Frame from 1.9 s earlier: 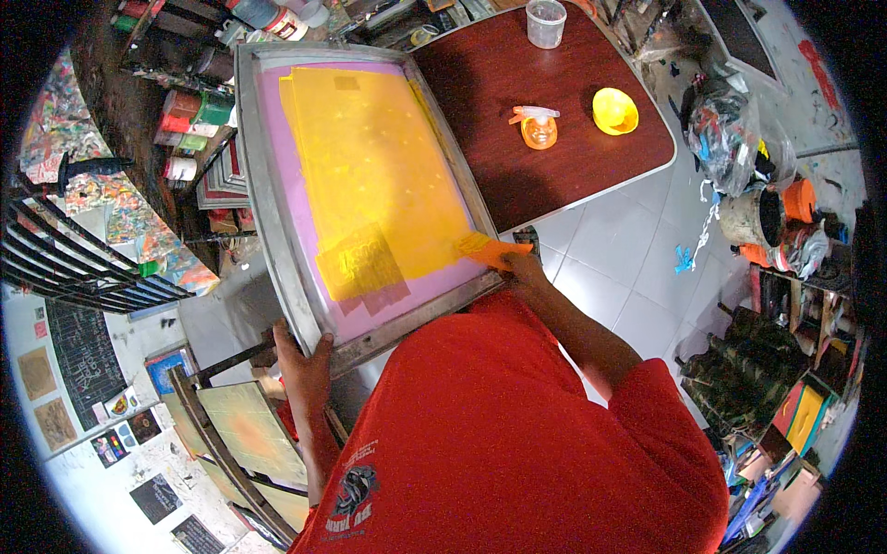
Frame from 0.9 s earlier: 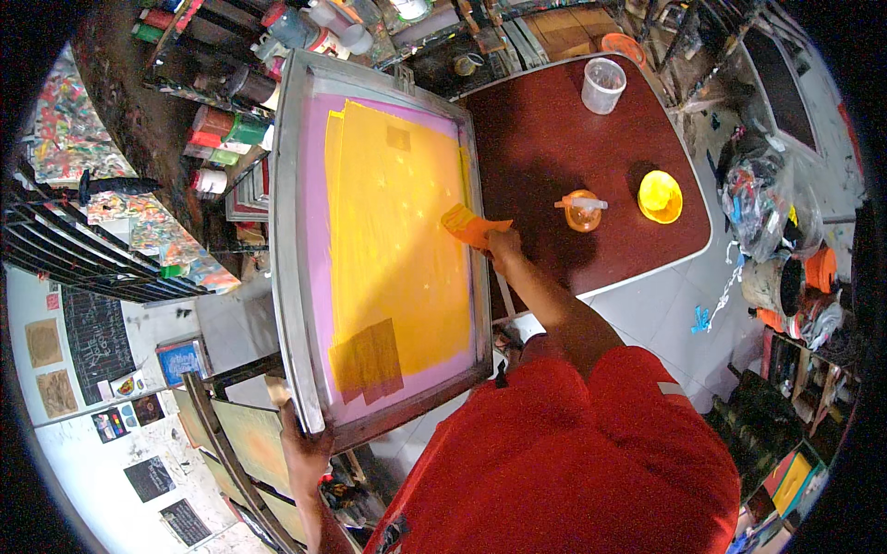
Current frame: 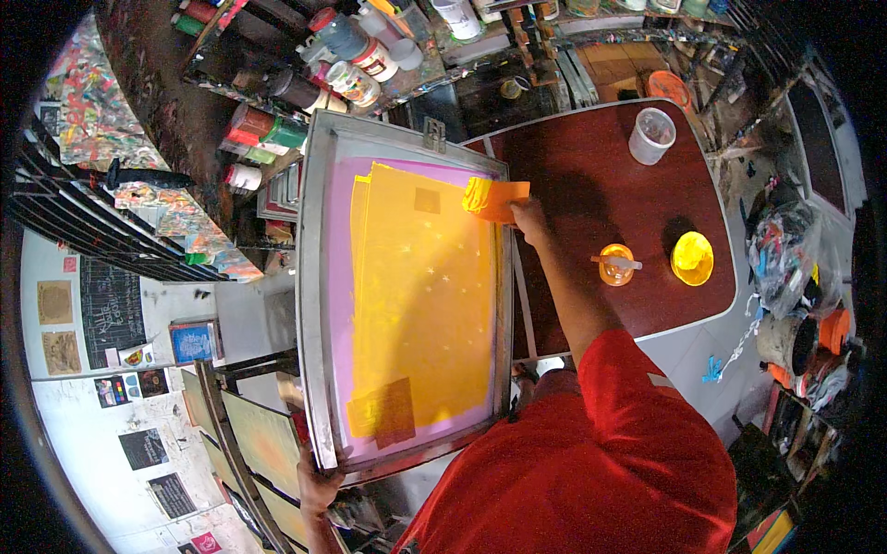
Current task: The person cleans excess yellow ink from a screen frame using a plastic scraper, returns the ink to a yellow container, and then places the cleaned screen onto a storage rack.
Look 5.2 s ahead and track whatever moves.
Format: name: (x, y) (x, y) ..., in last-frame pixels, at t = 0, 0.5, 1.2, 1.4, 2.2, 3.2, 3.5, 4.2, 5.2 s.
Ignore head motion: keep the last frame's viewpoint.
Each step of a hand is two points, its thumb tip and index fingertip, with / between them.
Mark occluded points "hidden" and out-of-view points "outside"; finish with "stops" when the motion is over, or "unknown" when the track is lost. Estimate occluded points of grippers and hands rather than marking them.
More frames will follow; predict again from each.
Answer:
metal screen printing frame with yellow ink: (419, 298) (419, 290) (419, 291) (419, 292) (414, 291) (408, 291) (402, 310) (397, 335) (420, 306)
orange plastic scraper: (496, 199) (451, 165) (403, 145) (400, 146) (378, 200) (550, 353) (559, 354) (544, 307) (518, 293)
left hand: (342, 463)/(324, 437) (350, 467)/(329, 438) (354, 466)/(332, 440) (355, 466)/(334, 442) (352, 463)/(334, 440) (330, 402)/(319, 389) (332, 408)/(321, 392) (361, 457)/(334, 436) (360, 452)/(337, 431)
right hand: (512, 200)/(513, 199) (469, 162)/(470, 155) (417, 134)/(418, 126) (414, 134)/(417, 126) (399, 183)/(393, 172) (564, 365)/(554, 360) (565, 372)/(565, 363) (542, 323)/(555, 308) (530, 301)/(523, 295)

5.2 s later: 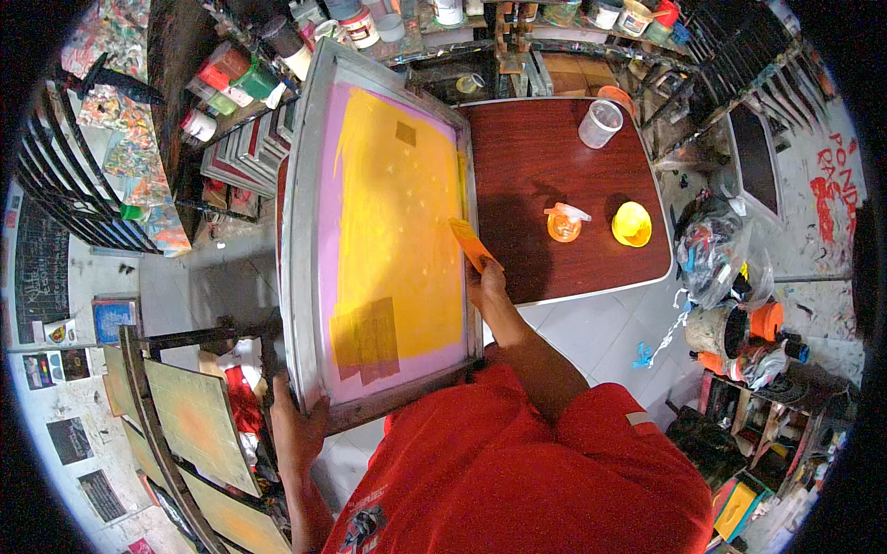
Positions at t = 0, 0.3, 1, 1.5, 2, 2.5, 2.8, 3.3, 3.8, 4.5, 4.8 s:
metal screen printing frame with yellow ink: (394, 229) (394, 226) (351, 247) (223, 295) (198, 423) (181, 424) (176, 416) (178, 414) (187, 413) stops
orange plastic scraper: (473, 245) (468, 229) (519, 266) (514, 272) (462, 308) (373, 363) (328, 388) (313, 393) (339, 420) (593, 466) (654, 475)
left hand: (319, 397)/(293, 373) (318, 397)/(294, 374) (311, 403)/(298, 388) (301, 454)/(289, 450) (302, 501)/(296, 499) (253, 486)/(251, 484) (240, 475)/(238, 471) (239, 472)/(238, 469) (238, 473)/(243, 473) (408, 442)/(388, 425) (545, 379)/(528, 347)
right hand: (484, 253)/(477, 248) (477, 240)/(475, 236) (532, 279)/(524, 273) (525, 287)/(508, 286) (481, 319)/(462, 319) (388, 368)/(373, 372) (346, 395)/(333, 401) (326, 399)/(314, 400) (355, 432)/(343, 423) (594, 486)/(592, 472) (648, 489)/(651, 478)

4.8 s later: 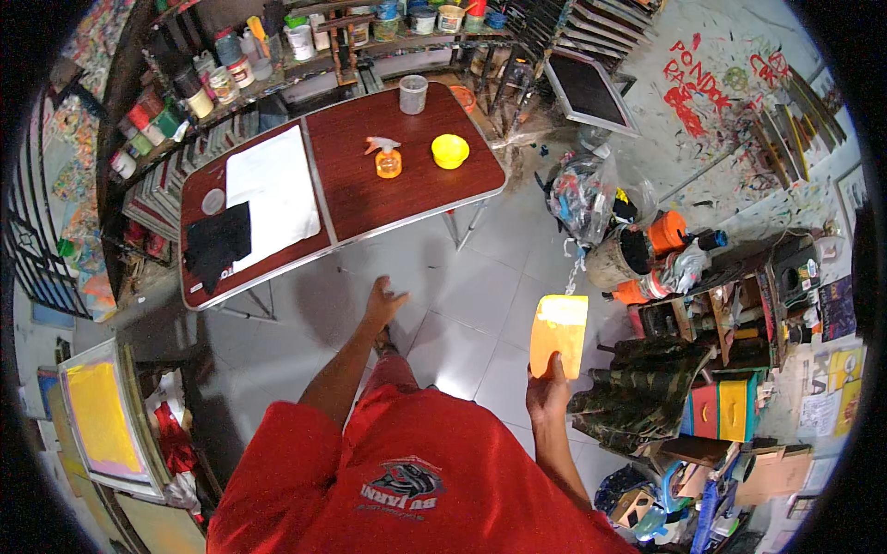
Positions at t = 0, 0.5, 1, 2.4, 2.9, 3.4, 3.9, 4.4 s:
orange plastic scraper: (559, 335) (588, 262) (538, 158) (552, 81) (544, 68) (540, 105) (582, 184) (574, 179)
yellow ink container: (449, 151) (455, 155) (454, 150) (513, 77) (500, 80) (462, 112) (447, 166) (400, 200)
left hand: (410, 298)/(388, 277) (462, 188)/(436, 165) (462, 173)/(444, 161) (521, 104)/(488, 77) (508, 107)/(477, 82) (475, 131)/(445, 118) (457, 179)/(431, 173) (413, 211)/(386, 213)
right hand: (560, 352)/(559, 343) (584, 272)/(583, 271) (545, 163)/(545, 165) (576, 88)/(564, 77) (560, 77)/(557, 75) (556, 113)/(553, 111) (590, 190)/(590, 191) (582, 182)/(583, 185)

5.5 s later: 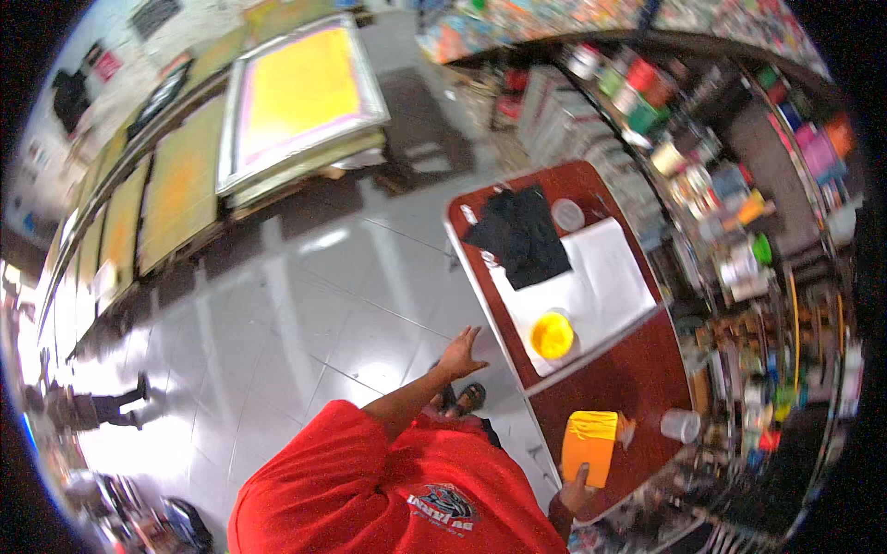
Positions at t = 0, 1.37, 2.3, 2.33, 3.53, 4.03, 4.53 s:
metal screen printing frame with yellow ink: (301, 97) (283, 90) stops
orange plastic scraper: (589, 447) (338, 142) (347, 65) (347, 65) (346, 58) (350, 51) (345, 9)
left hand: (484, 364)/(474, 325) (235, 148)/(233, 156) (239, 161)/(240, 165) (239, 162)/(241, 166) (240, 165)/(241, 166) (240, 165)/(241, 170) (235, 157)/(235, 163)
right hand: (585, 463)/(592, 456) (349, 143)/(352, 144) (355, 66)/(356, 66) (355, 65)/(356, 65) (353, 53)/(352, 55) (357, 44)/(361, 43) (349, 9)/(354, 6)

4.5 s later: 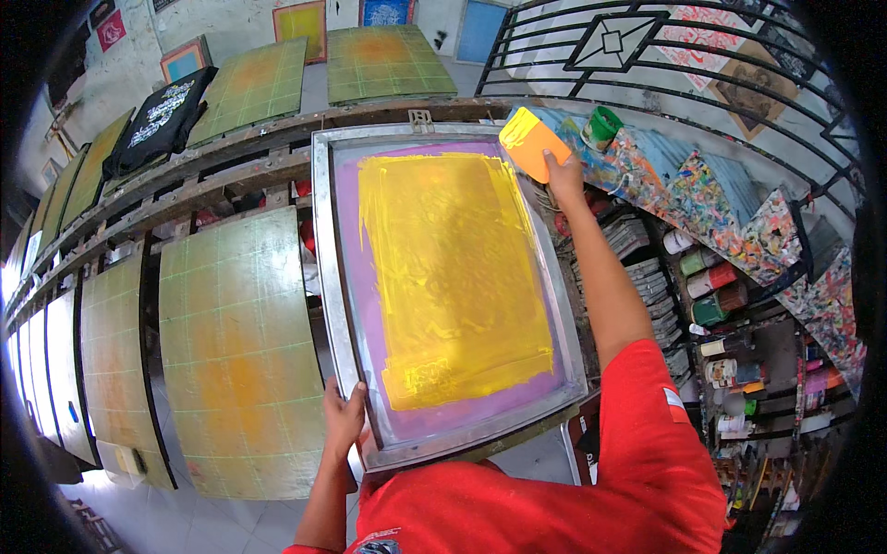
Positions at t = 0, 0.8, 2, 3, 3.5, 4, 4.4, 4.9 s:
metal screen printing frame with yellow ink: (446, 280) (445, 264) (452, 261) (453, 263) (452, 268) (445, 277) (439, 284) (432, 278)
orange plastic scraper: (535, 144) (526, 119) (548, 118) (552, 135) (555, 172) (587, 213) (621, 263) (625, 349)
left hand: (361, 384)/(349, 376) (349, 431)/(331, 416) (356, 449)/(334, 430) (353, 446)/(332, 426) (354, 447)/(329, 427) (349, 436)/(327, 415) (345, 397)/(332, 389) (342, 384)/(328, 377)
right hand: (546, 153)/(548, 146) (538, 128)/(538, 116) (553, 109)/(558, 106) (570, 129)/(565, 123) (575, 169)/(568, 163) (606, 206)/(603, 202) (641, 276)/(634, 265) (638, 366)/(633, 354)

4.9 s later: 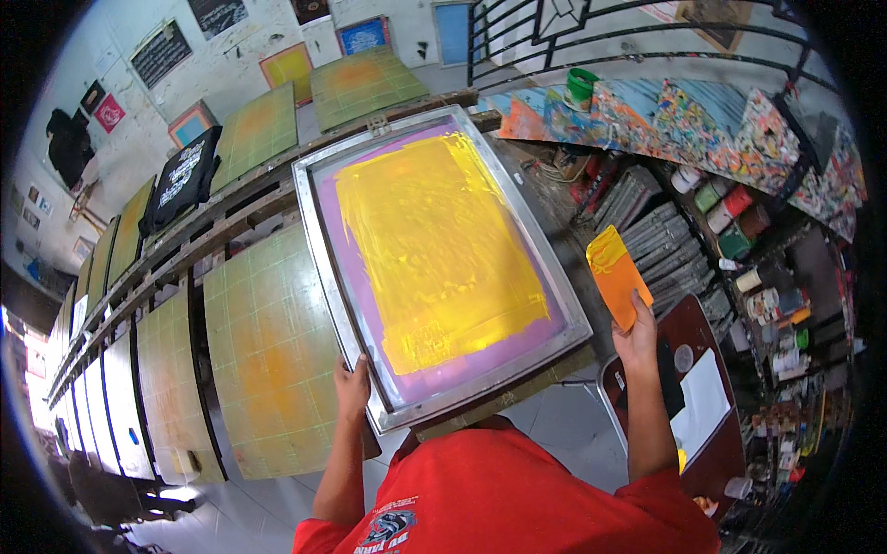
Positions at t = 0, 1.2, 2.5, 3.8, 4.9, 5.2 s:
metal screen printing frame with yellow ink: (432, 255) (458, 270) stops
orange plastic scraper: (618, 277) outside (705, 548) (741, 550) stops
yellow ink container: (679, 458) (679, 458) (679, 454) (750, 526) (750, 529) hidden
left hand: (362, 357)/(352, 356) (534, 434)/(535, 407) (663, 464)/(666, 443) (728, 533)/(749, 507) (729, 535)/(752, 509) unknown
right hand: (635, 291)/(629, 281) outside outside/(699, 553) outside stops

